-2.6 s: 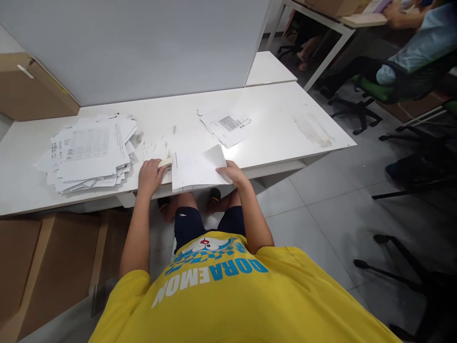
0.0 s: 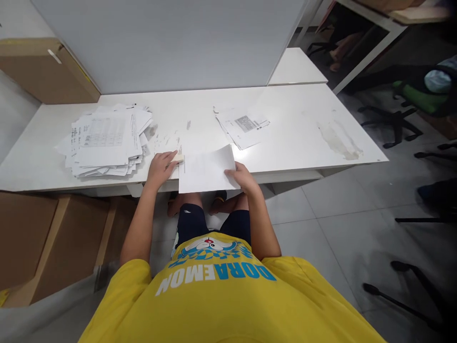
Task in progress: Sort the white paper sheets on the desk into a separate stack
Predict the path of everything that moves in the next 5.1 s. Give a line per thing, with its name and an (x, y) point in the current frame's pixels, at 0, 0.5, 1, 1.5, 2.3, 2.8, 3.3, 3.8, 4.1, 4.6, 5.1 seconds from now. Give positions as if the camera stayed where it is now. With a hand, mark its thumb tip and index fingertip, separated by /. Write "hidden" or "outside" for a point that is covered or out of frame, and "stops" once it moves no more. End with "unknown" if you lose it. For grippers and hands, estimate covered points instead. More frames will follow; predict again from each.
mostly blank white paper set: (206, 171) (207, 171) (200, 179) (171, 168) (112, 139) stops
white paper set with gray text block: (244, 126) (244, 126) (244, 126) (244, 126) (224, 141) (232, 155) (240, 162) (252, 163) (247, 165) (243, 167) (234, 153)
white sheet with faint print and two black dots: hidden hidden hidden hidden (194, 138) (207, 146) (215, 149) (218, 129) (214, 124) stops
left hand: (175, 161)/(178, 152) (176, 161)/(178, 155) (164, 180)/(166, 165) (148, 168)/(142, 161) (130, 146)/(138, 137) (217, 171)/(217, 152) (219, 174)/(223, 158) (223, 139)/(212, 128) (224, 146)/(219, 136) (226, 152)/(222, 141) (212, 151)/(201, 130)
right hand: (226, 171)/(223, 168) (227, 169)/(225, 170) (227, 173)/(224, 176) (199, 154)/(193, 153) (238, 161)/(230, 154) (257, 169)/(253, 171) (264, 169)/(270, 167) (273, 176)/(272, 176) (267, 179)/(264, 179) (260, 180)/(259, 179) (258, 167)/(256, 166)

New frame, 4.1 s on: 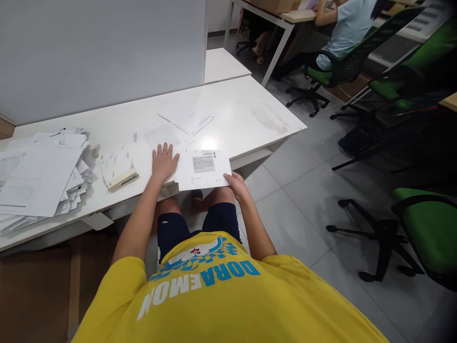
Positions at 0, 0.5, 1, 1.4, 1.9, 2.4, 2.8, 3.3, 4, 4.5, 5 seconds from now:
white paper set with gray text block: (204, 167) (200, 169) (185, 160) (164, 147) (168, 150) (170, 151) (166, 150) (169, 150) (171, 166) (165, 174) (166, 176)
cream stapler: (123, 180) (123, 180) (123, 180) (123, 180) (123, 180) (123, 180) (123, 180) (123, 180) (131, 177) hidden hidden
left hand: (178, 155)/(172, 147) (180, 160)/(175, 150) (162, 164)/(146, 147) (142, 158)/(132, 147) (156, 166)/(140, 158) (154, 166)/(143, 165) (148, 166)/(138, 163) (152, 163)/(146, 162) (137, 176)/(130, 168) (137, 179)/(133, 168) (139, 181)/(138, 169)
right hand: (223, 175)/(222, 175) (218, 176)/(219, 176) (210, 166)/(210, 166) (191, 151)/(192, 152) (190, 155)/(191, 150) (190, 156)/(191, 150) (187, 153)/(188, 146) (191, 153)/(191, 149) (192, 166)/(191, 163) (187, 172)/(186, 168) (187, 174)/(187, 172)

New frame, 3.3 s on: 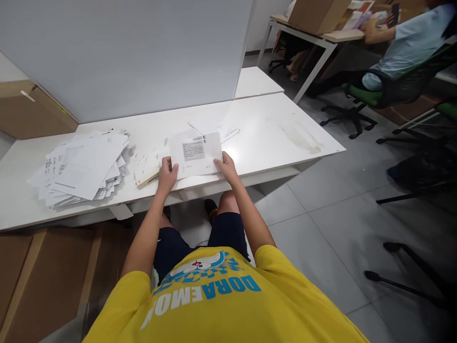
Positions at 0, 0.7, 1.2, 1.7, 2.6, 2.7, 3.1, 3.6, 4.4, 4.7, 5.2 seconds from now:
white paper set with gray text block: (195, 153) (194, 168) (188, 175) (188, 177) (196, 174) (191, 176) (102, 154) (80, 165) stops
white sheet with faint print and two black dots: (187, 142) (187, 142) (187, 142) (187, 142) (187, 142) (187, 142) (187, 142) (187, 142) (186, 145) (187, 149) (191, 175)
white paper with thin printed line: (215, 131) (215, 131) (215, 131) (215, 131) (215, 131) (215, 131) (215, 131) (215, 131) (207, 141) (218, 132) (237, 141)
cream stapler: (148, 178) (158, 173) hidden hidden (147, 181) stops
left hand: (178, 163)/(173, 161) (163, 174)/(158, 165) (162, 176)/(160, 166) (163, 178)/(164, 167) (163, 190)/(171, 180) (169, 195)/(176, 191) (101, 179)/(98, 172) (110, 217)/(86, 215) (195, 160)/(192, 150) (194, 158)/(195, 151) (192, 196)/(201, 185)
right hand: (214, 159)/(215, 155) (214, 171)/(213, 168) (208, 176)/(207, 173) (208, 179)/(208, 177) (218, 180)/(219, 174) (214, 181)/(215, 173) (208, 173)/(208, 165) (205, 153)/(208, 143) (217, 149)/(218, 150) (228, 142)/(223, 145) (262, 156)/(253, 157)

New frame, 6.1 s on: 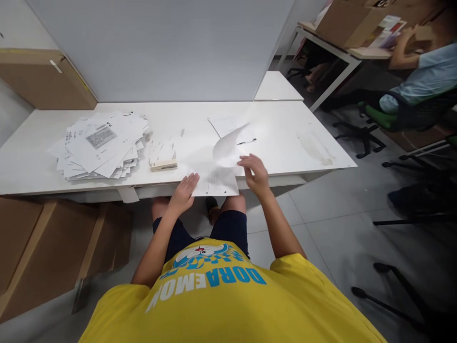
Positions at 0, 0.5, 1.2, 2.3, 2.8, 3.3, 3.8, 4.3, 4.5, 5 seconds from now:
white paper with thin printed line: (232, 148) (209, 179) (209, 185) (204, 166) (201, 170) (207, 168) (112, 133) (103, 137) stops
bundle of white printed forms: (223, 125) (223, 125) (223, 125) (223, 125) (223, 125) (223, 125) (223, 125) (223, 125) (223, 125) (232, 128)
left hand: (188, 194)/(199, 176) (192, 194)/(206, 183) (188, 197)/(202, 190) (166, 174)/(165, 160) (160, 172)/(167, 162) (161, 174)/(167, 162) (162, 175)/(167, 168) (161, 171)/(163, 162) (162, 170)/(165, 159) (162, 169)/(163, 156)
right hand: (246, 167)/(238, 167) (231, 199)/(229, 198) (229, 191)/(227, 188) (222, 177)/(222, 172) (217, 178)/(216, 173) (227, 169)/(229, 169) (130, 143)/(133, 140) (136, 163)/(135, 163) (202, 141)/(205, 134) (228, 144)/(238, 138)

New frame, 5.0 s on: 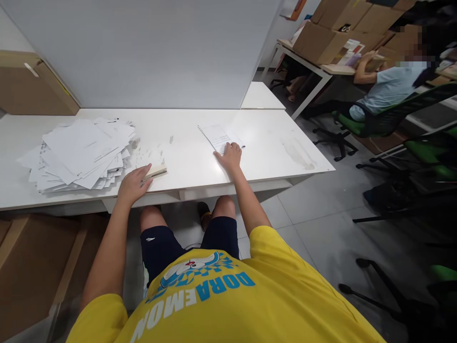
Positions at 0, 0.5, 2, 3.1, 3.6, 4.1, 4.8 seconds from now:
bundle of white printed forms: (220, 137) (217, 137) (207, 200) (213, 163) (200, 197) (191, 210) (194, 215)
left hand: (151, 178)/(151, 164) (150, 177)/(150, 163) (198, 200)/(201, 201) (200, 161)/(195, 141) (177, 162)/(189, 155) unknown
right hand: (218, 151)/(227, 145) (224, 149)/(224, 149) (234, 189)/(230, 187) (217, 162)/(217, 153) (219, 196)/(209, 188) (209, 201)/(200, 200) (209, 216)/(203, 211)

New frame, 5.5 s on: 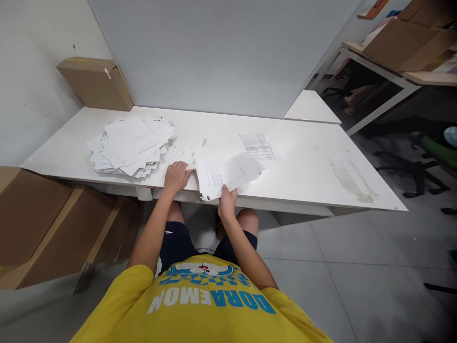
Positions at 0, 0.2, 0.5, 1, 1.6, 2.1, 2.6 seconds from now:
right hand: (224, 186)/(229, 177) (224, 186)/(228, 178) (223, 186)/(227, 178) (224, 188)/(229, 180) (221, 189)/(223, 181) stops

